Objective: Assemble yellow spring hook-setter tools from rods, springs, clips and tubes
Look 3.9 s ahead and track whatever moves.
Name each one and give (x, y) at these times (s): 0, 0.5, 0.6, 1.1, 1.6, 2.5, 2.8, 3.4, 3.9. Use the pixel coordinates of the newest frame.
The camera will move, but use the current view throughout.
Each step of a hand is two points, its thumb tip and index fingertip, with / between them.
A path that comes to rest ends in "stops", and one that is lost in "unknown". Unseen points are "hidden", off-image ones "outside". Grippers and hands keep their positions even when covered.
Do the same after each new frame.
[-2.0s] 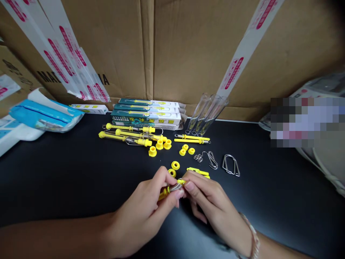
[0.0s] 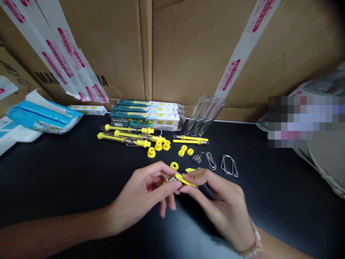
yellow rod with metal spring: (168, 182) (151, 177) (152, 178) (156, 181) (157, 183) (152, 177) (153, 179) (151, 178) (147, 187)
flat yellow slotted clip: (185, 181) (177, 192) (177, 192) (177, 198) (180, 199) (179, 192) stops
left hand: (184, 182)/(180, 184) (169, 180)/(169, 190) (169, 179)/(168, 194) (172, 182)/(167, 205) (176, 188)/(163, 205) (171, 178)/(173, 188) (176, 189)/(170, 201) (178, 193)/(165, 197) (178, 193)/(166, 202)
right hand: (182, 188)/(187, 190) (172, 193)/(173, 207) (173, 195)/(172, 209) (175, 198)/(170, 215) (183, 197)/(180, 215) (179, 186)/(177, 210) (179, 186)/(180, 208) (176, 191)/(182, 216) (177, 198)/(173, 201)

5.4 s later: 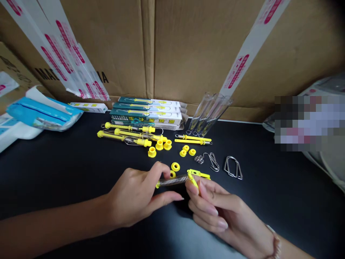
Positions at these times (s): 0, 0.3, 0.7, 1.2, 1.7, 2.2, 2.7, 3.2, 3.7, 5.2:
yellow rod with metal spring: (159, 184) (163, 184) hidden hidden hidden (158, 202) (158, 208) (161, 210) hidden (151, 191)
flat yellow slotted clip: (194, 182) (188, 185) (180, 193) (177, 191) (183, 197) (176, 194) (179, 198) (185, 200) (181, 194) (186, 195)
left hand: (183, 194)/(167, 179) (184, 200)/(170, 186) (171, 186)/(169, 200) (169, 181)/(160, 203) (167, 186)/(162, 203) (177, 191)/(157, 204) (180, 199)/(155, 217) (177, 193)/(160, 216) (170, 179)/(162, 207) (183, 198)/(173, 202)
right hand: (195, 186)/(198, 198) (189, 186)/(190, 201) (180, 193)/(179, 210) (177, 192)/(173, 205) (183, 200)/(176, 204) (191, 210)/(173, 194) (185, 209)/(175, 203) (183, 204)/(181, 216) (183, 190)/(186, 209) (184, 189)/(189, 204)

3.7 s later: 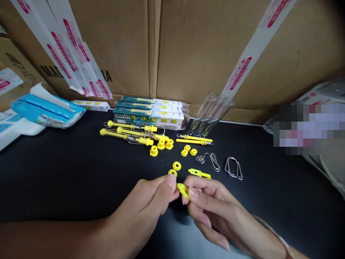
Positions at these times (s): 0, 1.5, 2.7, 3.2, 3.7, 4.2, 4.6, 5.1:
yellow rod with metal spring: hidden (154, 188) (164, 192) (161, 191) (163, 187) (151, 188) (149, 189) (150, 181)
left hand: (173, 176)/(165, 204) (186, 195)/(176, 200) (187, 195)/(175, 192) (184, 193)/(174, 189) (181, 189)/(170, 190) (180, 186)/(169, 194) (166, 186)/(168, 197) (166, 182)/(166, 191)
right hand: (186, 188)/(188, 207) (187, 187)/(190, 201) (182, 188)/(179, 200) (182, 193)/(180, 189) (183, 194)/(175, 187) (186, 192)/(176, 198) (190, 196)/(183, 205) (185, 185)/(187, 210)

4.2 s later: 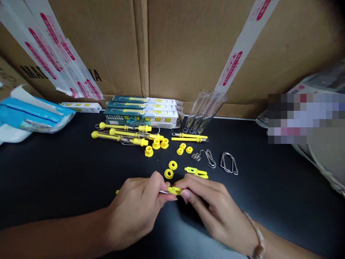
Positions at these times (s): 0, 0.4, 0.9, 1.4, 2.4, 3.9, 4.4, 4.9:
yellow rod with metal spring: (146, 192) (145, 192) (145, 184) (154, 187) (161, 187) (140, 187) (144, 188) (143, 175)
flat yellow slotted clip: (176, 191) (177, 192) (180, 192) (182, 184) (182, 185) (172, 188) (173, 191) (173, 192)
left hand: (175, 188)/(165, 196) (162, 188)/(164, 199) (162, 184)/(162, 193) (170, 186)/(164, 187) (172, 185)/(166, 195) (164, 180)/(162, 197) (169, 185)/(180, 184) (170, 188)/(177, 178)
right hand: (182, 192)/(172, 200) (187, 196)/(180, 207) (181, 185)/(184, 211) (177, 179)/(177, 197) (177, 183)/(178, 196) (173, 187)/(173, 198) (175, 188)/(179, 205) (176, 195)/(172, 209)

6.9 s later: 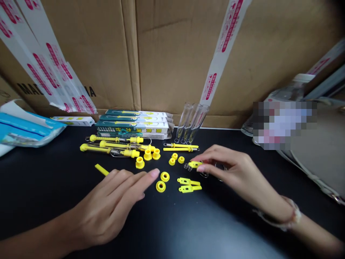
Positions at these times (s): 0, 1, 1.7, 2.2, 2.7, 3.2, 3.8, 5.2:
yellow rod with metal spring: (114, 178) (172, 218) (176, 151) (178, 152) (182, 153) stops
flat yellow slotted clip: (196, 165) (181, 173) stops
assembled clear tube tool with yellow caps and hook: (110, 150) (110, 150) (110, 150) (110, 150) (110, 151) (105, 152) (101, 149) (137, 202)
left hand: (134, 191)/(158, 179) (136, 250)/outside (136, 173)/(146, 177) (124, 159)/(129, 157) (128, 161)/(129, 148) (124, 157)/(124, 153) (115, 151)/(121, 143) (179, 218)/(172, 195)
right hand: (196, 166)/(193, 162) (194, 209)/(169, 196) (191, 153)/(187, 152) (195, 153)/(191, 150) (208, 149)/(201, 149) (213, 147)/(204, 149) (220, 139)/(218, 152) (184, 199)/(180, 219)

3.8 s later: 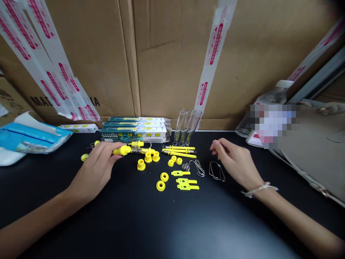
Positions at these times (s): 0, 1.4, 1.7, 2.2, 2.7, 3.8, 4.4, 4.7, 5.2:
assembled clear tube tool with yellow caps and hook: (107, 153) (140, 197) (141, 198) (141, 189) stops
left hand: (119, 154)/(125, 147) (176, 208)/(171, 191) (169, 212)/(170, 194) (161, 191)/(167, 184) (175, 204)/(167, 186) (175, 202)/(163, 187) (171, 196)/(164, 185) stops
right hand: (213, 141)/(213, 153) (180, 193)/(179, 212) (176, 205)/(177, 213) (174, 190)/(174, 200) (176, 193)/(178, 202) (174, 195)/(173, 182) (175, 198)/(173, 197) (173, 193)/(174, 187) (179, 190)/(175, 198)

